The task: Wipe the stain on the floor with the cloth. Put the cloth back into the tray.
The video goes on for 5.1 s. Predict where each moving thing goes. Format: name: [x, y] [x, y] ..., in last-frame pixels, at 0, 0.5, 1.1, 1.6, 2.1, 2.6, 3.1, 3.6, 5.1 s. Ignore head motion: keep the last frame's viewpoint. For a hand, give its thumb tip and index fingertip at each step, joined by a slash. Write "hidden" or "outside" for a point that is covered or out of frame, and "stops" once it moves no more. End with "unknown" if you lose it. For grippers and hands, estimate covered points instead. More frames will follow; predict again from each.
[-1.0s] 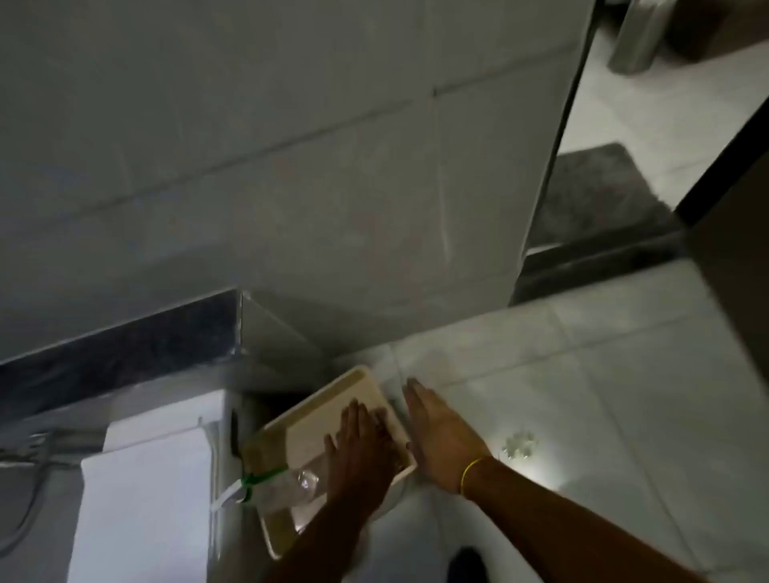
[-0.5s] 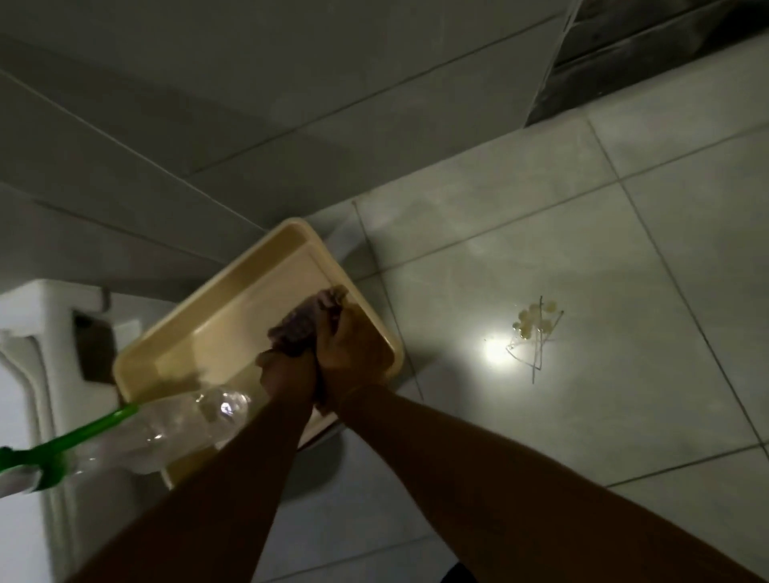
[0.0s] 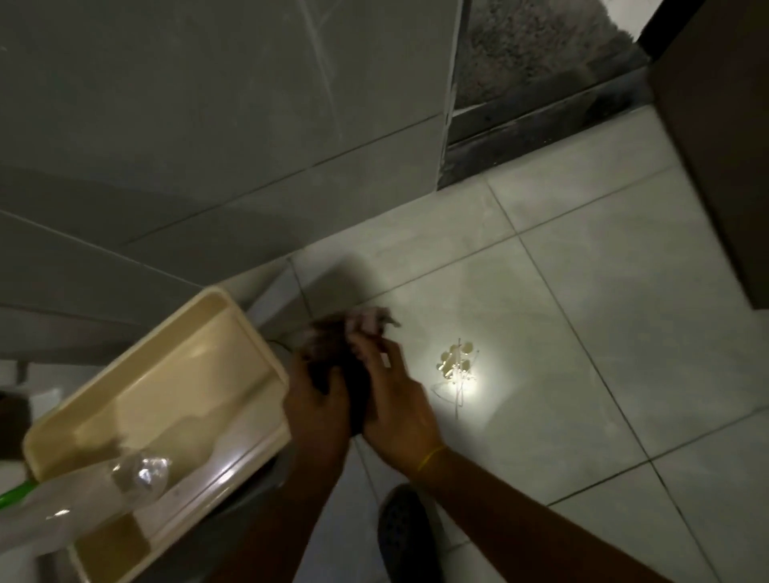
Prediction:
dark reddish checked cloth: [348, 358] [453, 417] [450, 407] [453, 346] [500, 359] [495, 462] [446, 412] [457, 384] [233, 395]
left hand: [336, 371]/[327, 355] [433, 422]/[418, 405] [435, 433]/[405, 405] [437, 437]/[405, 406] [441, 438]/[404, 405] [440, 438]/[403, 404] [438, 427]/[404, 403] [439, 419]/[413, 401] [234, 424]/[226, 422]
right hand: [350, 395]/[350, 331] [454, 434]/[469, 404] [446, 438]/[450, 402] [438, 367]/[449, 335] [477, 374]/[492, 344] [488, 485]/[486, 446] [447, 447]/[441, 411] [460, 404]/[459, 366] [262, 414]/[255, 384]

